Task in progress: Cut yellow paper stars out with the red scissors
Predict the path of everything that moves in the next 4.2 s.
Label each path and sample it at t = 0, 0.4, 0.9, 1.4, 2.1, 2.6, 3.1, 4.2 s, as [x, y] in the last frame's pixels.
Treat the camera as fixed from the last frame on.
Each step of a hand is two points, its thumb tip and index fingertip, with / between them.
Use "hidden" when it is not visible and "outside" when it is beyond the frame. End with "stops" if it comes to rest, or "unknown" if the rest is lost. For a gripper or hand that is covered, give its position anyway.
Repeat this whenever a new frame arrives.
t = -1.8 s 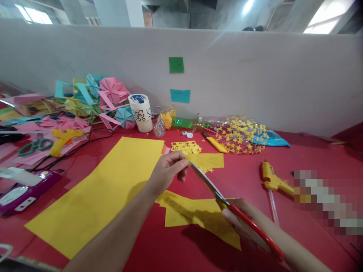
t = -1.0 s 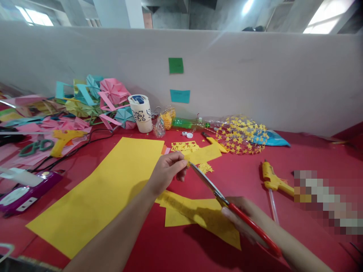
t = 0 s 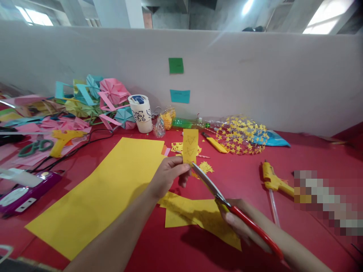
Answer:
small yellow paper strip with drawn stars: [191, 147] [195, 150] [195, 150] [199, 150] [200, 150] [204, 152] [211, 170] [200, 172]
right hand: [222, 217]/[234, 227] [221, 215]/[233, 225] [219, 214]/[236, 223] [218, 214]/[236, 222] [218, 209]/[232, 222] [218, 212]/[234, 222] [218, 208]/[232, 221] [219, 209]/[235, 224]

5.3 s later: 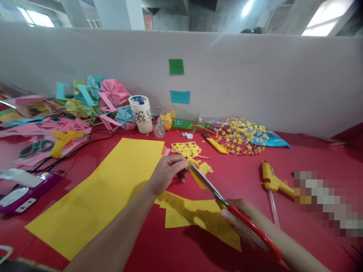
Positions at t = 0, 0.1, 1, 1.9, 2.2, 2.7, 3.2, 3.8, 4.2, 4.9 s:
red-handled scissors: [227, 206] [227, 206] [226, 205] [226, 204] [226, 202] [240, 181] [241, 178] [232, 177] [253, 171] [235, 181]
small yellow paper strip with drawn stars: [197, 177] [197, 177] [212, 169] [210, 169] [211, 170] [186, 194] [191, 189] [216, 184] [226, 173] [205, 168]
left hand: [187, 162]/[188, 173] [187, 162]/[187, 172] [192, 165]/[191, 169] [192, 165]/[193, 169] [192, 164]/[191, 168] [199, 170]/[198, 176] [205, 171]/[200, 173] [214, 160]/[208, 168] [209, 178]/[207, 177] [205, 163]/[201, 169]
right hand: [216, 214]/[234, 223] [217, 212]/[234, 223] [218, 211]/[231, 224] [214, 211]/[230, 221] [217, 206]/[230, 221] [231, 181]/[231, 197] [232, 177]/[233, 193] [220, 184]/[228, 189] [233, 175]/[236, 181] [224, 186]/[230, 196]

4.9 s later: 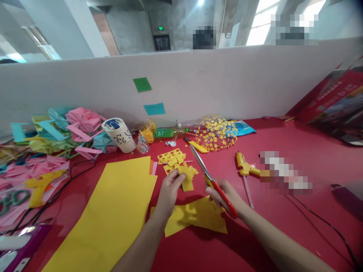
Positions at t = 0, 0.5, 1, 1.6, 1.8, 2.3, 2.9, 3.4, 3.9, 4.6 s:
red-handled scissors: [212, 182] [210, 192] [208, 197] [209, 193] [209, 192] [207, 195] stops
small yellow paper strip with drawn stars: [187, 178] [176, 172] [178, 174] [182, 171] [183, 170] [179, 173] stops
left hand: [186, 174]/[184, 179] [174, 170]/[174, 170] [178, 171]/[175, 177] [182, 168]/[177, 175] [182, 168]/[179, 175] [179, 173]/[175, 180] stops
right hand: [204, 190]/[211, 195] [205, 204]/[214, 205] [203, 205]/[213, 209] [203, 200]/[215, 206] [204, 198]/[213, 205] [203, 203]/[213, 210] [201, 202]/[211, 210] stops

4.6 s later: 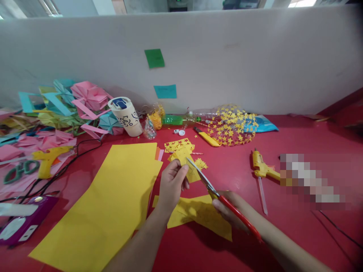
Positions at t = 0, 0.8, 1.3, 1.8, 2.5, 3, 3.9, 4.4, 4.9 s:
small yellow paper strip with drawn stars: [190, 168] [192, 169] [192, 172] [190, 172] [192, 167] [193, 167] [193, 166] [182, 167] [181, 170]
left hand: [188, 165]/[184, 174] [184, 165]/[184, 171] [184, 168]/[184, 171] [183, 168]/[184, 171] [186, 166]/[186, 174] [187, 167]/[186, 175] [185, 166]/[186, 172] [180, 162]/[181, 167] [182, 165]/[180, 170]
right hand: [209, 202]/[222, 211] [213, 202]/[223, 211] [216, 203]/[228, 211] [215, 207]/[227, 213] [210, 205]/[217, 216] [207, 203]/[217, 216] [207, 203]/[220, 212] [209, 205]/[223, 211] [213, 206]/[227, 213]

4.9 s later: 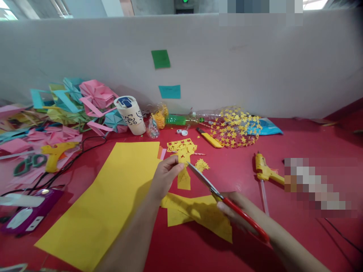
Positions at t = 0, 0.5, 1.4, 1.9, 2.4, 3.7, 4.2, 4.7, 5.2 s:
small yellow paper strip with drawn stars: [184, 169] [184, 158] [182, 161] [181, 163] [182, 165] [190, 168] [190, 168] [188, 169] [186, 157]
left hand: [184, 164]/[183, 169] [185, 160]/[185, 164] [184, 162]/[185, 167] [185, 164]/[184, 169] [186, 164]/[186, 169] [191, 165]/[189, 174] [192, 165]/[191, 174] [190, 165]/[188, 174] [196, 173]/[196, 175]
right hand: [214, 206]/[229, 213] [213, 201]/[225, 211] [210, 202]/[222, 214] [212, 206]/[224, 214] [210, 204]/[224, 213] [213, 203]/[217, 216] [206, 200]/[218, 216] [208, 200]/[222, 212] [211, 196]/[221, 210]

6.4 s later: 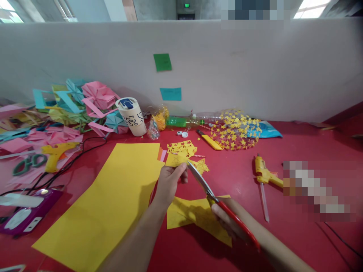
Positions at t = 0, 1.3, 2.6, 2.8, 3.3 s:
left hand: [185, 164]/[188, 174] [183, 164]/[186, 174] [184, 168]/[184, 176] stops

